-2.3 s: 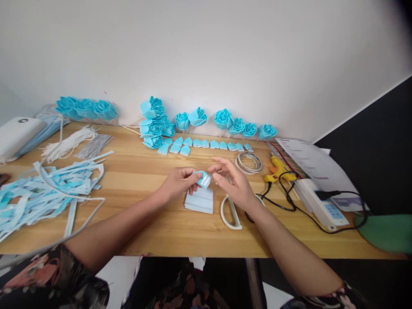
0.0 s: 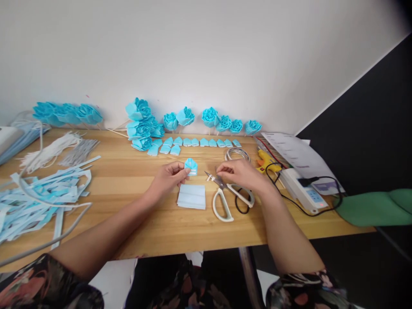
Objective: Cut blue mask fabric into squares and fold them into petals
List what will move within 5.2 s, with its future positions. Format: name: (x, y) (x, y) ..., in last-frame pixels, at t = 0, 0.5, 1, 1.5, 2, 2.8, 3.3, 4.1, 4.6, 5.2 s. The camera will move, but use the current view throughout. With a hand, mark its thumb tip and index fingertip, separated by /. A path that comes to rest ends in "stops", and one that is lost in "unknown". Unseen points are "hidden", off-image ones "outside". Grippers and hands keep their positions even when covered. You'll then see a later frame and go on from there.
folded blue fabric petal: (191, 167) (192, 167) (193, 169) (195, 171) (195, 172) (194, 171) (197, 174) (200, 171) (205, 171) (200, 165)
left hand: (193, 170)/(188, 175) (194, 170)/(189, 178) (195, 172)/(191, 179) (196, 174)/(191, 185) (198, 174)/(192, 184) (195, 172)/(191, 182) (197, 176)/(190, 185) (202, 173)/(193, 180) (203, 172)/(196, 179) (195, 167)/(193, 178)
right hand: (221, 173)/(218, 175) (218, 174)/(216, 178) (217, 162)/(213, 163) (206, 173)/(202, 173) (203, 173)/(199, 174) (209, 167)/(200, 157) (198, 178)/(192, 163) (206, 170)/(199, 159) (205, 161)/(198, 151) (201, 169)/(197, 156)

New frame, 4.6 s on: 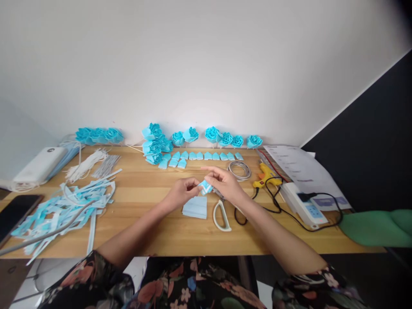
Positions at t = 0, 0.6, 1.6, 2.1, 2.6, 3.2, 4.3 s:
folded blue fabric petal: (205, 186) (201, 180) (199, 186) (204, 187) (198, 177) (205, 174) (192, 163)
left hand: (204, 187)/(198, 193) (197, 183)/(195, 191) (202, 191)/(194, 195) (202, 189)/(197, 193) (195, 180)/(193, 187) (194, 179)/(195, 185) (184, 173)/(185, 176)
right hand: (205, 178)/(200, 168) (202, 184)/(199, 172) (202, 183)/(198, 172) (204, 179)/(200, 172) (208, 176)/(204, 168) (208, 175)/(207, 177) (194, 163)/(193, 156)

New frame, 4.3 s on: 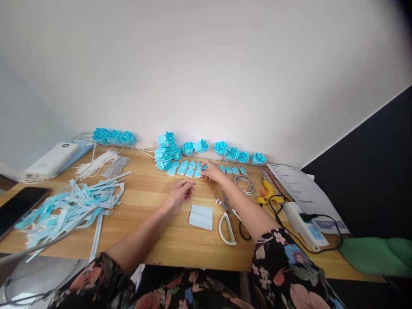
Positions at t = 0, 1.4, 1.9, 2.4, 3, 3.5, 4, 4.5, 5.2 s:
blue and white mask fabric square: (202, 217) (198, 210) (205, 194) (198, 183) (200, 185) (201, 185) (203, 187) (204, 183) (202, 187)
left hand: (195, 181)/(195, 185) (202, 187)/(201, 193) (209, 195)/(209, 189) (199, 183)/(198, 179) (203, 187)/(204, 183) (205, 191)/(202, 181) (204, 193)/(204, 183) (205, 189)/(205, 185) (203, 187)/(201, 193)
right hand: (201, 173)/(201, 166) (203, 209)/(210, 213) (207, 192)/(203, 184) (215, 188)/(209, 180) (212, 187)/(210, 189) (212, 187)/(212, 189) (209, 190)/(207, 176) (209, 191)/(205, 178) (205, 194)/(203, 179)

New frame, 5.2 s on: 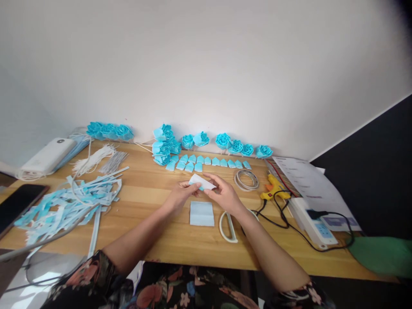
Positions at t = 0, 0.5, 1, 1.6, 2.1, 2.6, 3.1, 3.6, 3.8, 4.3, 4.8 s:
left hand: (202, 184)/(201, 189) (199, 180)/(199, 185) (202, 184)/(201, 188) (202, 184)/(201, 192) (202, 184)/(202, 187) (204, 188)/(203, 185) (203, 189)/(203, 184) (199, 179)/(198, 173) (197, 178)/(198, 187) (199, 179)/(195, 188) (204, 186)/(199, 191)
right hand: (205, 190)/(202, 174) (213, 188)/(200, 183) (207, 189)/(201, 191) (207, 186)/(207, 186) (206, 188)/(205, 189) (207, 187)/(206, 188) (208, 186)/(207, 187) (206, 188)/(203, 182) (206, 188)/(204, 181) (202, 193)/(200, 184) (204, 189)/(204, 182)

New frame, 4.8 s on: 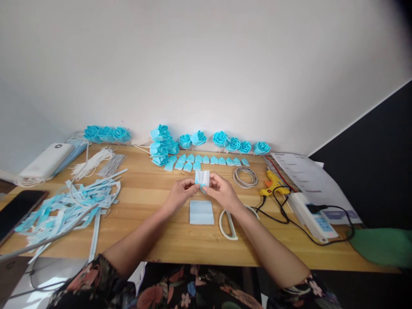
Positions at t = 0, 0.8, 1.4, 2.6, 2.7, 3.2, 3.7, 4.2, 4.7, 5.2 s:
blue and white mask fabric square: (202, 179) (205, 191) (205, 192) (201, 193) (201, 191) (201, 190) (200, 189) (201, 190) (206, 185) (204, 187)
right hand: (203, 188)/(202, 181) (206, 185)/(205, 185) (205, 185)/(205, 182) (208, 188)/(203, 190) (208, 187)/(202, 185) (202, 186)/(203, 189) (206, 183)/(205, 185) (203, 186)/(206, 192) stops

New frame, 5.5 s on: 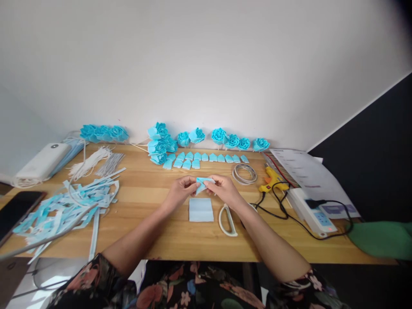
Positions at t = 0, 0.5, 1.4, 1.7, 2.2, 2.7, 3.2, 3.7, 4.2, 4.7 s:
blue and white mask fabric square: (202, 185) (201, 184) (203, 184) (201, 180) (201, 180) (203, 184) (204, 182) (198, 179) stops
right hand: (204, 182)/(206, 188) (203, 184)/(205, 189) (205, 182)/(212, 189) (202, 184)/(210, 190) (203, 186)/(213, 190) (203, 185)/(208, 190) (205, 182)/(211, 188) (210, 179)/(204, 170) (202, 185)/(200, 187) (202, 183)/(204, 184)

